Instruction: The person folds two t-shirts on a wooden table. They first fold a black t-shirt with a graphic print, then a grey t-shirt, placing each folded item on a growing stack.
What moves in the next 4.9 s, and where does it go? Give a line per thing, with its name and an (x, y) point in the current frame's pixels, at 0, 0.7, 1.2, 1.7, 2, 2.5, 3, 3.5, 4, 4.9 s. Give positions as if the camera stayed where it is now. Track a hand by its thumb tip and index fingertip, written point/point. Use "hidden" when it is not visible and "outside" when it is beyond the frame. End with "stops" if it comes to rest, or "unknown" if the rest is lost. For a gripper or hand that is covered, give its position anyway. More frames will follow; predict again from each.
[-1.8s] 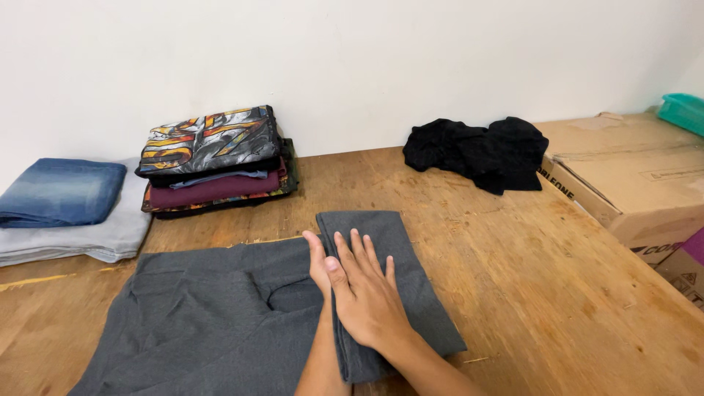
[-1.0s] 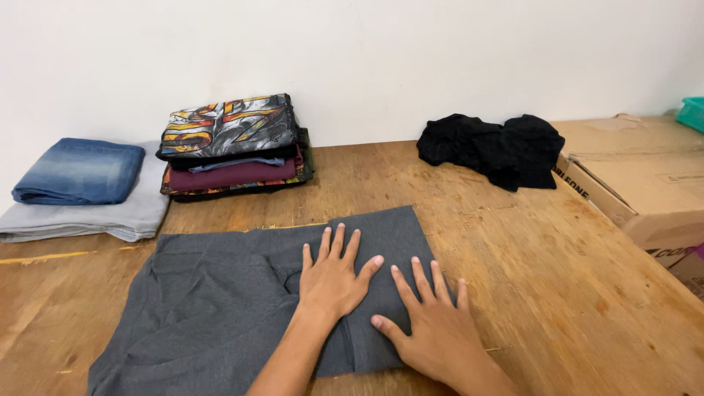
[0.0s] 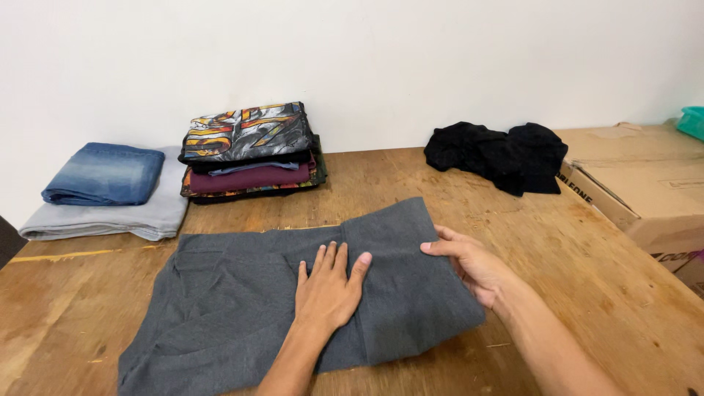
grey t-shirt with white SUNDAY print: (303, 295) (267, 297) (245, 309) (242, 309) (241, 310) (250, 311) (317, 296) (330, 286) (288, 316) (281, 315)
left hand: (365, 258)/(339, 244) (287, 233)/(330, 226) (247, 245)/(291, 234) (220, 225)/(263, 235) (259, 249)/(237, 224) (287, 288)/(251, 258) (330, 270)/(300, 251) (287, 242)/(314, 243) (193, 253)/(264, 245) (184, 248)/(169, 258)
right hand: (424, 248)/(420, 229) (322, 229)/(332, 198) (289, 269)/(297, 246) (265, 383)/(269, 326) (301, 301)/(316, 263) (332, 287)/(356, 276) (381, 244)/(373, 236) (344, 230)/(341, 216) (253, 269)/(255, 257) (227, 365)/(255, 284)

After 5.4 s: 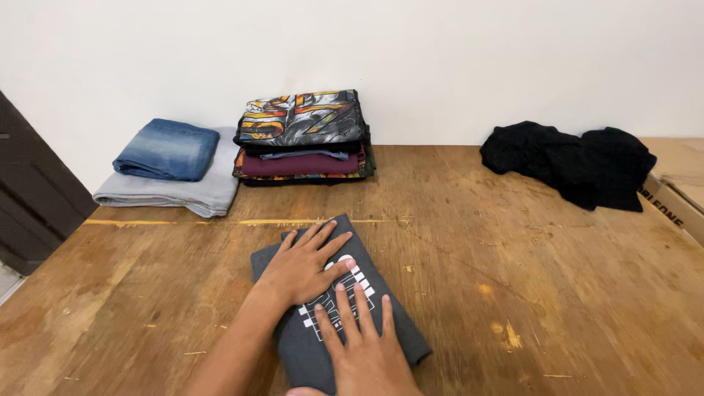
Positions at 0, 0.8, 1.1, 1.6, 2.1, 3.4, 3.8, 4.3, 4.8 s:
grey t-shirt with white SUNDAY print: (336, 303) (376, 278) (375, 278) (373, 277) (374, 275) (385, 276) (385, 278) (384, 273) (387, 280)
left hand: (350, 265)/(346, 234) (298, 244)/(275, 259) (318, 261)/(296, 276) (323, 258)/(298, 261) (309, 262)/(296, 260) (329, 249)/(292, 263) (323, 239)/(304, 261) (323, 231)/(332, 249) (326, 229)/(325, 250)
right hand: (300, 379)/(322, 303) (417, 293)/(392, 278) (404, 279)/(389, 273) (399, 287)/(387, 275) (399, 292)/(387, 270) (432, 237)/(454, 249) (429, 237)/(439, 252) (442, 236)/(435, 243) (448, 237)/(464, 219)

